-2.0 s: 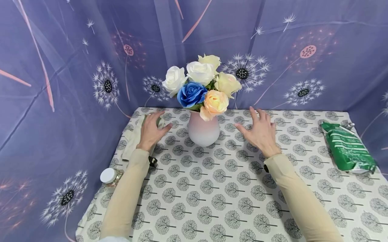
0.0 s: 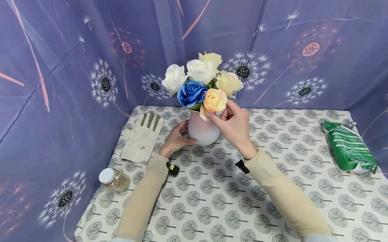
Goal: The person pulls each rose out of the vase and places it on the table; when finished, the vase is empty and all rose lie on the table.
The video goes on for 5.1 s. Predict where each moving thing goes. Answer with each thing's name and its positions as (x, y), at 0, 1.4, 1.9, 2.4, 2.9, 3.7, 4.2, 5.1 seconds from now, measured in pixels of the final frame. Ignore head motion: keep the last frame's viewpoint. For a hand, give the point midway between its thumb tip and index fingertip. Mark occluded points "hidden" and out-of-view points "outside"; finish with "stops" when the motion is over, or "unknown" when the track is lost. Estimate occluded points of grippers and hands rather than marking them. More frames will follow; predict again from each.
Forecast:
peach rose: (215, 101) (217, 92) (220, 81) (228, 67) (232, 58) (236, 60) (233, 62) (249, 53)
right hand: (214, 113) (213, 97) (215, 86) (222, 74) (227, 67) (233, 70) (230, 71) (245, 64)

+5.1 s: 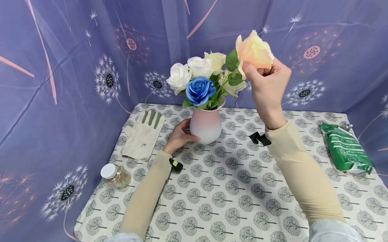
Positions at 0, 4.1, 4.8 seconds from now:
peach rose: (254, 53) (292, 121) (289, 125)
right hand: (251, 63) (298, 125) (292, 131)

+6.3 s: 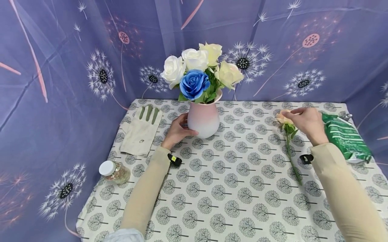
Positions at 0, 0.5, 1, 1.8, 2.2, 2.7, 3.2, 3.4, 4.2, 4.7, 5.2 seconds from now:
pale yellow rose: (229, 75) (229, 75) (229, 75) (229, 75) (229, 75) (227, 72) (227, 71) (229, 70) (231, 66) (235, 60) (242, 49)
right hand: (290, 112) (270, 104) (244, 100) (221, 89) (220, 87) (218, 85) (218, 86) (220, 86) (222, 79) (225, 73) (229, 65)

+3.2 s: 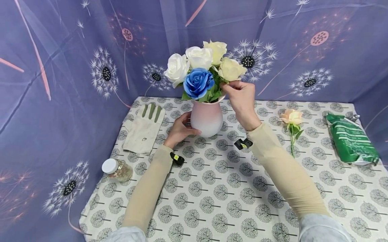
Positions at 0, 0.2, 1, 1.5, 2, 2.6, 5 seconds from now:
pale yellow rose: (232, 69) (234, 68) (236, 64) (240, 58) (248, 47) (259, 27) hidden
right hand: (222, 84) (225, 85) (227, 78) (230, 71) (234, 63) (243, 48) unknown

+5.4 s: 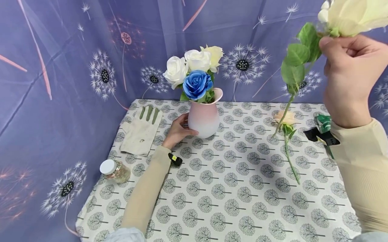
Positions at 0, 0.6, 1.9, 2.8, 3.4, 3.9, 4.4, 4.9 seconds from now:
pale yellow rose: (352, 17) (308, 72) (275, 110) (273, 114) stops
right hand: (326, 45) (295, 88) (273, 124) (276, 126) (277, 123) (275, 113) (265, 101) (242, 91)

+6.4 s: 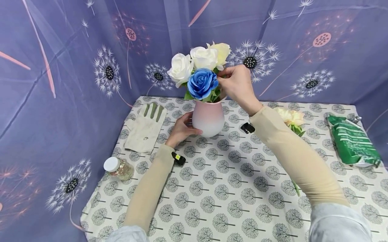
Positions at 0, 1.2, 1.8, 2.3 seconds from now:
cream rose with bud: (220, 54) (228, 42) (239, 26) (251, 9)
right hand: (218, 77) (222, 67) (226, 57) (234, 41)

